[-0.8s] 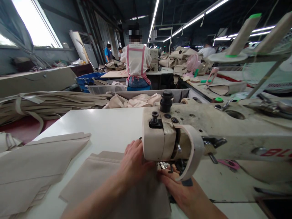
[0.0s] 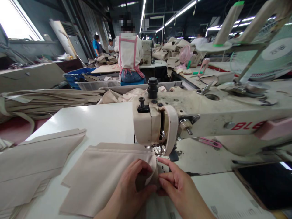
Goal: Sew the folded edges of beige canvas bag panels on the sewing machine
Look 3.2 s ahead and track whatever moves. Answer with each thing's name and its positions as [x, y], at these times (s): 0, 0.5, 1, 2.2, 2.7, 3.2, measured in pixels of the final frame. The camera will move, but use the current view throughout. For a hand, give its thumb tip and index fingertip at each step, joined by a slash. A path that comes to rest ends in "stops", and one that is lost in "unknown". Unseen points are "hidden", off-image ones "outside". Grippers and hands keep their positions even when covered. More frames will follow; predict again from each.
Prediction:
beige canvas bag panel: [112, 181] [114, 178] [114, 178] [111, 161] [119, 174] [129, 188]
left hand: [153, 187]/[150, 178] [154, 196]/[161, 189] [159, 198]/[162, 189] unknown
right hand: [156, 178]/[156, 161] [151, 188]/[148, 192] [155, 190]/[148, 195] [158, 174]/[149, 169] [162, 171]/[149, 159] [153, 181]/[150, 181]

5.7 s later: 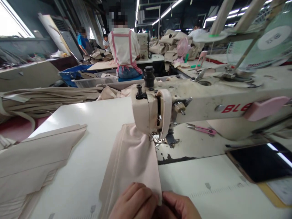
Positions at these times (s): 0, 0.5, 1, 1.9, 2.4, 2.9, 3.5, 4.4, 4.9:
beige canvas bag panel: hidden [133, 174] [130, 170] [128, 139] [128, 130] [119, 162] [119, 159] [117, 157] [117, 151]

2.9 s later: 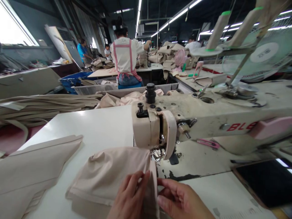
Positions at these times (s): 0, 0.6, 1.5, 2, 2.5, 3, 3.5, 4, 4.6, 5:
beige canvas bag panel: [116, 181] [117, 179] [115, 175] [115, 168] [115, 164] [112, 168] [114, 155] stops
left hand: [135, 190]/[149, 169] [152, 167]/[157, 164] [148, 157]/[148, 162] unknown
right hand: [155, 199]/[150, 184] [154, 171]/[153, 174] [161, 173]/[149, 161] [161, 175]/[151, 171] [168, 179]/[155, 170] [168, 185]/[151, 176] [167, 176]/[152, 163] [168, 177]/[153, 164] [169, 176]/[153, 162] [171, 177]/[154, 160]

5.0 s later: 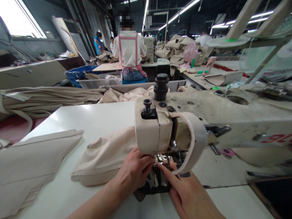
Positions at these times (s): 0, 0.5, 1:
left hand: [152, 160]/[154, 167] [150, 162]/[153, 167] [149, 152]/[152, 154]
right hand: [176, 185]/[157, 164] [173, 179]/[156, 161] [177, 181]/[159, 167]

